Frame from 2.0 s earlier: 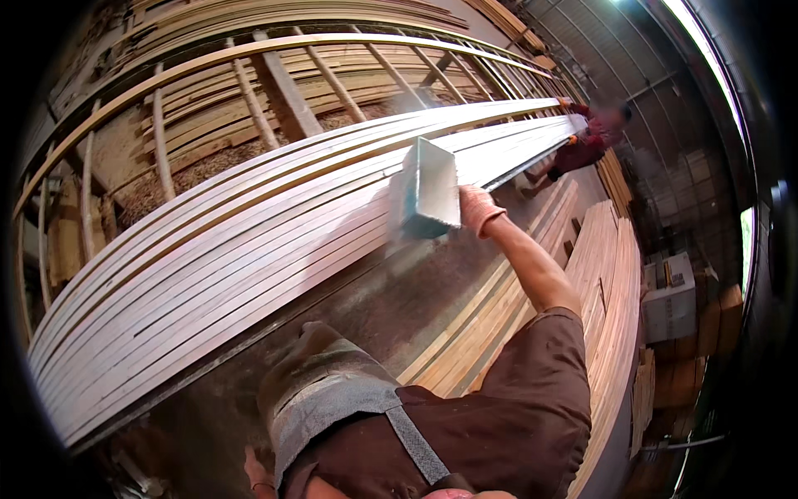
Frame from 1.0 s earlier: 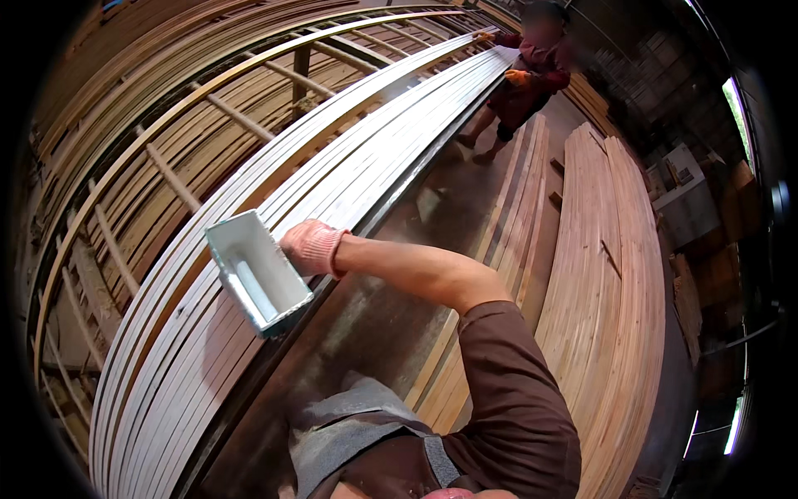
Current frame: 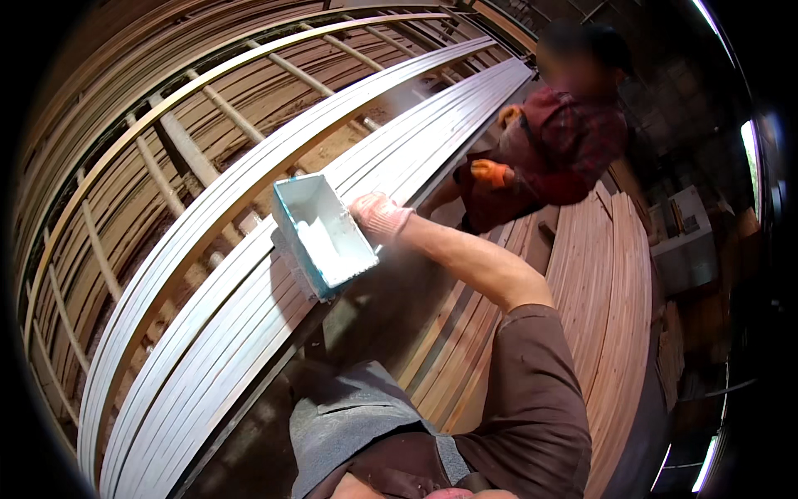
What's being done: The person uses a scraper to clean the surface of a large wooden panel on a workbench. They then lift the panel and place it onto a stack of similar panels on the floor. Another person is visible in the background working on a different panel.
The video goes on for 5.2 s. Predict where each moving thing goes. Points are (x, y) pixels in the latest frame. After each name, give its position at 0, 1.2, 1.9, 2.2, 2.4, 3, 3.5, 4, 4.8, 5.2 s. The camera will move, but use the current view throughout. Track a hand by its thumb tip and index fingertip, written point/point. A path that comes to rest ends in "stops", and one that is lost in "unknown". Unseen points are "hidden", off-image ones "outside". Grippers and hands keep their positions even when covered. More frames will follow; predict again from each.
teal glue applicator box: (322, 237) (503, 97) (435, 112) (299, 255) (405, 188) (460, 130) (315, 228) (215, 365) hidden hidden
left hand: (278, 448)/(292, 453) (418, 351)/(427, 350) (445, 357)/(448, 356) (422, 364)/(431, 364) (419, 379)/(433, 380) (448, 367)/(458, 370) (427, 403)/(431, 398) (357, 475)/(362, 465) outside outside
right hand: (359, 236)/(362, 224) (516, 109)/(515, 103) (430, 126)/(423, 125) (325, 221)/(325, 215) (411, 178)/(407, 174) (467, 120)/(463, 117) (348, 221)/(337, 219) (252, 329)/(241, 325) unknown

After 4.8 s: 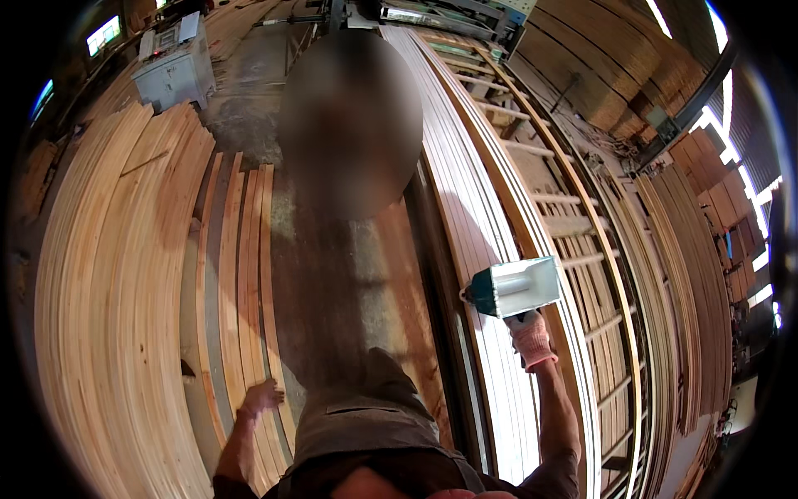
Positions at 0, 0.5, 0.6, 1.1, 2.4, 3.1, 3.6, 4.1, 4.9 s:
teal glue applicator box: (514, 288) (454, 133) (439, 109) (416, 58) (407, 66) (354, 72) (347, 75) (363, 29) hidden
bunch of long glued wooden strips: (530, 225) (530, 225) (530, 225) (530, 225) (530, 225) (530, 225) (530, 225) (530, 225) (455, 26)
left hand: (274, 382)/(278, 387) (274, 286)/(276, 301) (277, 289)/(277, 306) (275, 126)/(273, 130) (297, 87)/(296, 93) (263, 96)/(261, 107) (263, 101)/(261, 111) (294, 90)/(294, 94) (410, 43)/(428, 35)
right hand: (506, 313)/(512, 315) (455, 148)/(461, 156) (437, 119)/(444, 125) (410, 64)/(416, 68) (401, 90)/(426, 90) (358, 88)/(359, 89) (348, 91)/(353, 92) (378, 40)/(379, 44) (450, 65)/(459, 68)

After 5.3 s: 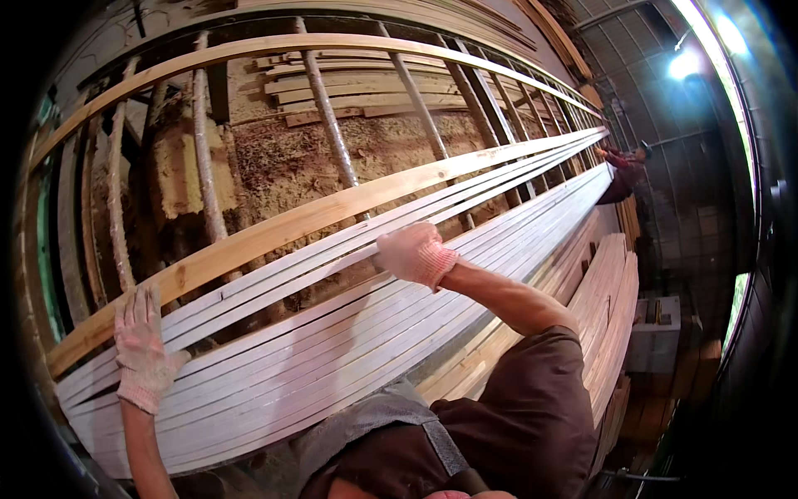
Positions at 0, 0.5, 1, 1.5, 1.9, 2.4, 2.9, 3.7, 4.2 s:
bunch of long glued wooden strips: (430, 193) (371, 124) (255, 113) (228, 111) (230, 132) (223, 137) (281, 51) stops
bunch of long glued wooden strips: (455, 256) (455, 256) (455, 256) (455, 256) (455, 256) (455, 256) (455, 256) (322, 205) (362, 146)
left hand: (182, 360)/(147, 287) (142, 229)/(117, 164) (162, 190)/(125, 146) (158, 265)/(117, 226) (169, 328)/(126, 293) (170, 374)/(122, 343) (204, 413)/(137, 371) (191, 309)/(138, 248) (161, 237)/(135, 174)
right hand: (391, 254)/(400, 251) (331, 183)/(342, 188) (311, 121)/(303, 115) (308, 96)/(297, 106) (321, 144)/(311, 155) (313, 134)/(305, 141) (288, 240)/(303, 252) (281, 184)/(294, 185) (318, 155)/(306, 178)

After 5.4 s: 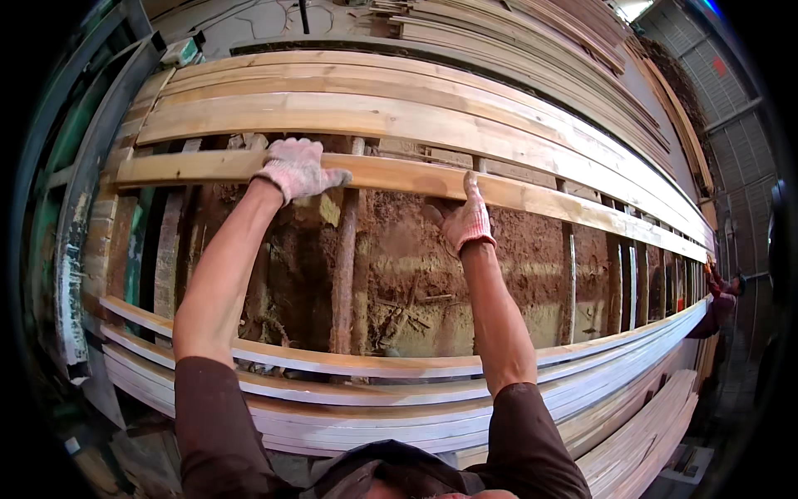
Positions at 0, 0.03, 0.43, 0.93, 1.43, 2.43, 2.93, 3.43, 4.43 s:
bunch of long glued wooden strips: (455, 185) (458, 186) (442, 221) (465, 158) (387, 169) stops
bunch of long glued wooden strips: (443, 393) (443, 393) (443, 393) (443, 393) (394, 402) (410, 289) (376, 233) (384, 223) (368, 263)
left hand: (346, 181)/(313, 154) (347, 188)/(313, 162) (328, 313)/(304, 240) (284, 381)/(264, 315) (305, 449)/(276, 375) (302, 321)/(268, 250) (252, 259)/(277, 271) (257, 211)/(275, 213) (253, 348)/(264, 362)
right hand: (475, 175)/(457, 185) (477, 177)/(458, 187) (434, 325)/(446, 313) (430, 190)/(448, 181) (394, 382)/(411, 395) (427, 327)/(411, 329) (434, 256)/(418, 252) (443, 235)/(426, 231) (422, 321)/(409, 324)

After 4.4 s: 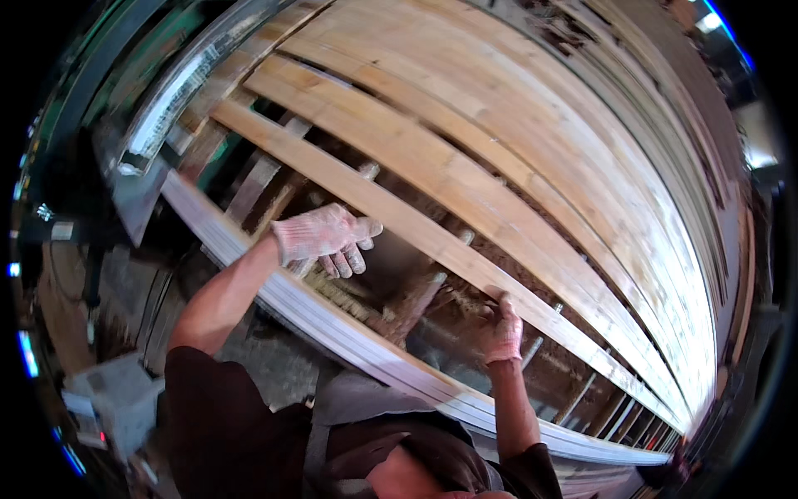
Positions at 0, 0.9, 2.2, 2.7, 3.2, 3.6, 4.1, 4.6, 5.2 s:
bunch of long glued wooden strips: (486, 225) (595, 305) stops
bunch of long glued wooden strips: (424, 380) (420, 299) (552, 372) (540, 379) (531, 374) (526, 372) (551, 341) (541, 337) (543, 362)
left hand: (384, 225)/(366, 248) (387, 261)/(386, 277) (349, 242)/(353, 251) (357, 256)/(362, 242) (359, 275)/(366, 279) (358, 276)/(366, 281) (394, 232)/(397, 246) (397, 251)/(404, 263) (372, 278)/(376, 300)
right hand: (507, 294)/(493, 291) (522, 306)/(514, 313) (526, 335)/(531, 328) (512, 380)/(523, 366) (486, 384)/(499, 371) (483, 382)/(495, 376) (513, 349)/(520, 340) (491, 367)/(510, 352) (456, 381)/(476, 372)

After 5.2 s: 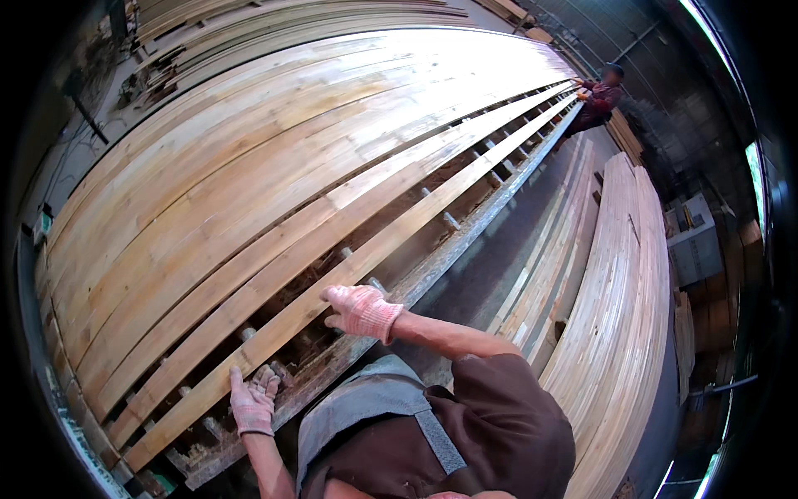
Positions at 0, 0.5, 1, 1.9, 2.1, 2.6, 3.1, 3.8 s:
bunch of long glued wooden strips: (374, 218) (377, 229) (276, 314) (194, 269) stops
left hand: (229, 366)/(254, 368) (209, 371)/(224, 365) (226, 369)/(236, 365) (238, 437)/(245, 414) (280, 486)/(288, 468) (422, 472)/(425, 468) (417, 461)/(416, 454) outside
right hand: (330, 320)/(330, 298) (345, 311)/(354, 299) (353, 282)/(357, 295) (292, 342)/(285, 337) (263, 395)/(255, 387) (164, 480)/(151, 468) (146, 477)/(135, 469) (150, 475)/(138, 467)

